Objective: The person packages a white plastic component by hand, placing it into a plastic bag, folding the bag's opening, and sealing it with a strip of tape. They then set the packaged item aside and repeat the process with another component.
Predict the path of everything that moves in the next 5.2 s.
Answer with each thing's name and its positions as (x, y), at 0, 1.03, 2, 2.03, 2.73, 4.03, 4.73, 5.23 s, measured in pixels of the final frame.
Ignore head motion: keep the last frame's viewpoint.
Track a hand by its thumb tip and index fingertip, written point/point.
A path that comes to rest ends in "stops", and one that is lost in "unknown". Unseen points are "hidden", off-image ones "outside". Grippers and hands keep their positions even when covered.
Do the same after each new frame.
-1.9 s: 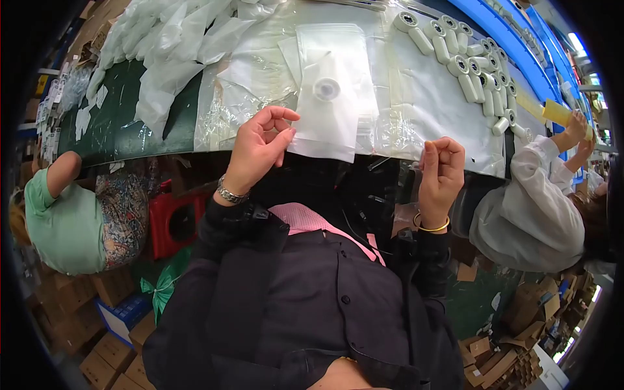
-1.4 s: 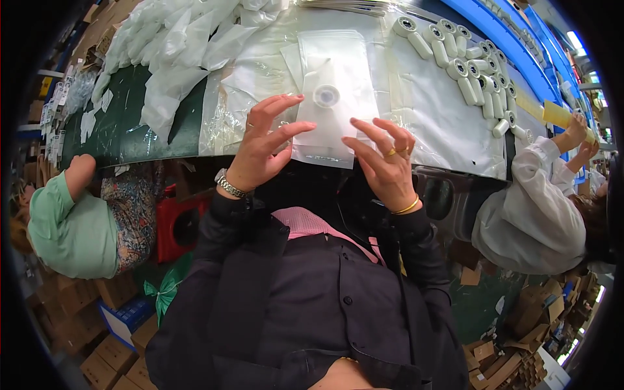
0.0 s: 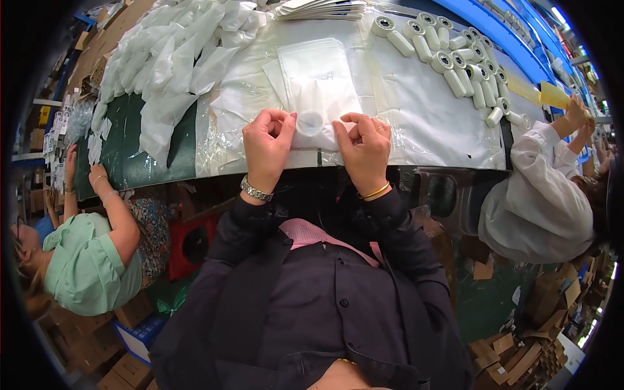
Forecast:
white handheld mini fan: (311, 113) (203, 120) hidden hidden hidden hidden hidden hidden
translucent white plastic bag: (318, 115) (205, 113) (183, 129) stops
white handheld mini fan: (449, 74) (449, 74) (449, 74) (449, 74) (441, 95) (336, 146) (333, 124) (327, 117)
left hand: (292, 117)/(286, 123) (216, 121)/(194, 112) (292, 129)/(287, 127) (292, 129)/(288, 127) (278, 128)/(277, 125) (314, 119)/(311, 116) (322, 127)/(319, 122) (320, 133)/(318, 124)
right hand: (338, 122)/(345, 121) (367, 122)/(362, 120) (431, 79)/(441, 72) (434, 77)/(446, 72) (408, 99)/(423, 96) (343, 175)/(354, 142) (330, 151)/(347, 114) (340, 141)/(362, 111)

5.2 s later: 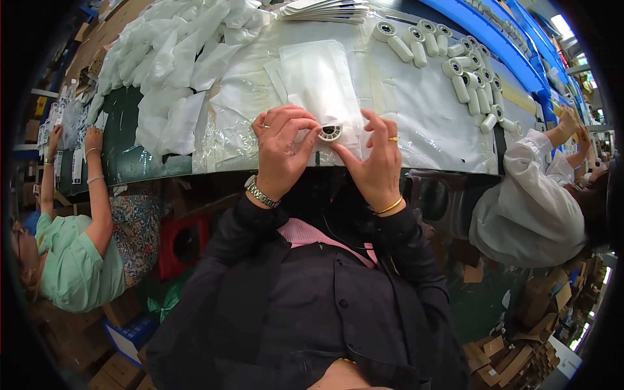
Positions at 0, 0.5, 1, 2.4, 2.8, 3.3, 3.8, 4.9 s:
white handheld mini fan: (328, 117) (309, 86) (303, 90) (305, 92) (304, 92) (303, 93) (302, 96) (301, 109)
translucent white plastic bag: (322, 99) (324, 96) (317, 107) (318, 106) (318, 107) (317, 106) (315, 109) (305, 129)
left hand: (319, 133)/(318, 124) (309, 117)/(304, 86) (291, 143)/(285, 120) (296, 143)/(291, 123) (293, 143)/(287, 122) (295, 144)/(290, 122) (292, 142)/(284, 120) (279, 159)/(287, 147)
right hand: (338, 142)/(361, 113) (347, 144)/(354, 145) (354, 150)/(359, 149) (300, 156)/(305, 149) (305, 162)/(313, 154) (299, 155)/(307, 147) (307, 169)/(313, 164) (337, 162)/(332, 154)

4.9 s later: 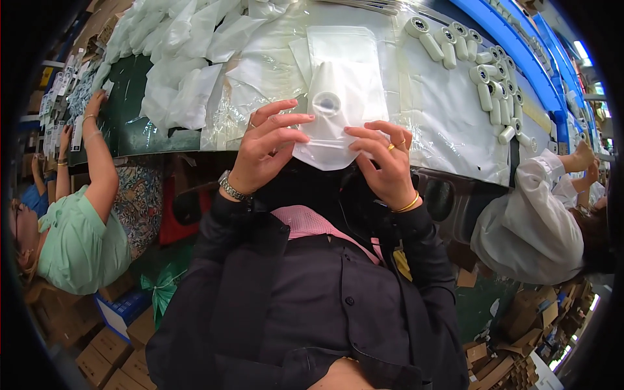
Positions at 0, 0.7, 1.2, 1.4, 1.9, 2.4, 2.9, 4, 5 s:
white handheld mini fan: (326, 93) (323, 101) (320, 98) (320, 98) (318, 103) (233, 89) (216, 76) (209, 84) (209, 84)
translucent white plastic bag: (330, 115) (336, 102) (334, 100) (337, 99) (336, 97) (241, 79) (223, 76) (212, 84) (212, 84)
left hand: (295, 142)/(307, 131) (309, 101)/(302, 108) (308, 100)/(297, 97) (330, 112)/(321, 92) (337, 117)/(325, 75) (246, 94)/(223, 72) (202, 94)/(194, 70) (251, 98)/(247, 91) (248, 108)/(246, 102)
right hand: (356, 152)/(353, 144) (354, 114)/(362, 119) (355, 116)/(365, 112) (361, 117)/(368, 113) (365, 117)/(368, 114) (366, 117)/(370, 119) (366, 118)/(370, 121) (468, 189)/(463, 186) (474, 90)/(496, 91)

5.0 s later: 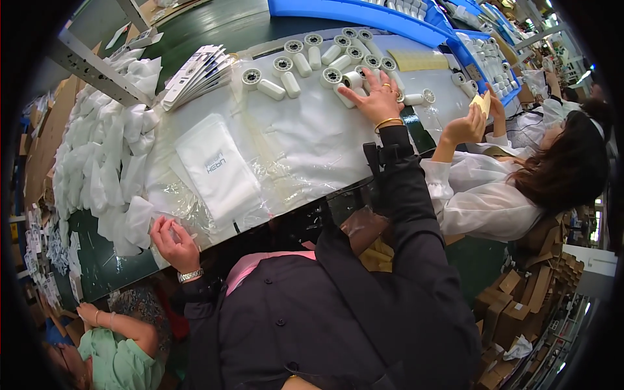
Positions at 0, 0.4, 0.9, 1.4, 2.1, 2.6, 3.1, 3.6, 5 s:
white handheld mini fan: hidden hidden (347, 123) (305, 158) (249, 182) (255, 184) (237, 202) (239, 213) (209, 180)
white handheld mini fan: hidden (330, 93) (308, 136) stops
white handheld mini fan: (338, 87) (315, 100) (285, 130) stops
white handheld mini fan: hidden (342, 87) (317, 117) stops
left hand: (173, 223)/(170, 219) (174, 220)/(171, 216) (199, 210)/(198, 203) (247, 191)/(259, 180) (236, 202)/(239, 178) (220, 203)/(218, 194) (224, 200)/(220, 195) (220, 193)/(217, 191) (224, 199)/(205, 173)
right hand: (341, 90)/(366, 73) (319, 105)/(339, 80) (338, 134)/(347, 113) (323, 170)/(321, 149) (251, 210)/(244, 182) (263, 211)/(255, 186) (256, 226)/(237, 207) (261, 230)/(240, 215) (250, 200)/(247, 187)

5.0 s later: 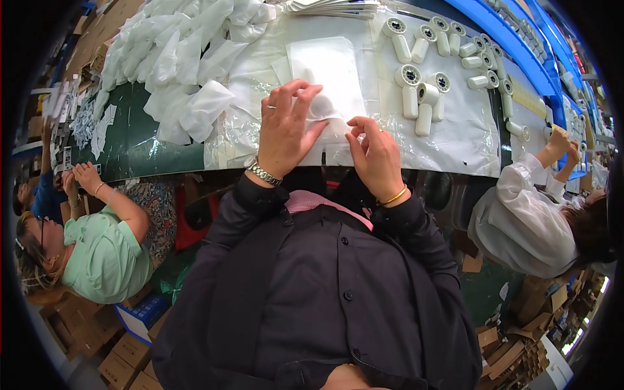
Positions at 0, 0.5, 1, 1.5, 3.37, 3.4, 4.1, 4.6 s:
white handheld mini fan: (316, 97) (311, 76) (311, 75) (311, 81) (313, 100) (314, 100) (311, 101) (237, 90)
translucent white plastic bag: (329, 95) (324, 93) (325, 92) (324, 94) (323, 105) (323, 106) (326, 102) (255, 80)
left hand: (320, 123)/(320, 86) (308, 134)/(296, 111) (303, 122)/(304, 135) (304, 126)/(308, 138) (300, 104)/(294, 113) (300, 104)/(294, 114) (324, 111)/(299, 89) (259, 100)/(239, 75)
right hand: (348, 136)/(352, 122) (354, 136)/(357, 130) (318, 138)/(321, 133) (308, 140)/(314, 135) (342, 106)/(346, 112) (340, 105)/(346, 113) (376, 118)/(384, 130) (376, 121)/(382, 134)

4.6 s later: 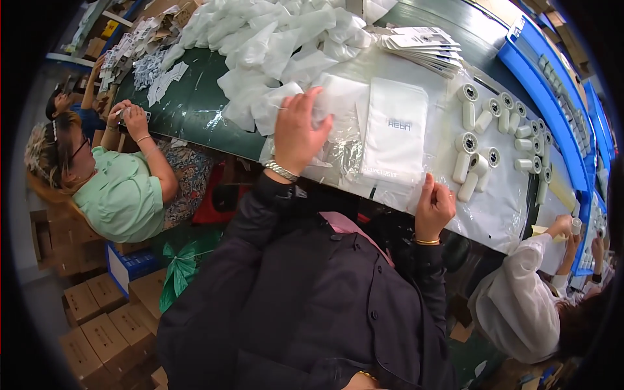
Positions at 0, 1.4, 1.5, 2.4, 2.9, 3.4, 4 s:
white handheld mini fan: (473, 176) (473, 176) (473, 176) (472, 184) (401, 196) (402, 176) (416, 175)
left hand: (333, 120)/(324, 90) (238, 79)/(236, 64) (247, 87)/(244, 73) (387, 168)/(397, 161) (395, 183)/(406, 194) (396, 167)/(408, 163) (375, 166)/(379, 160)
right hand: (427, 176)/(428, 189) (480, 239)/(477, 248) (495, 249)/(497, 258) (471, 200)/(481, 195) (408, 196)/(425, 173) (390, 207)/(405, 179) (408, 200)/(424, 175)

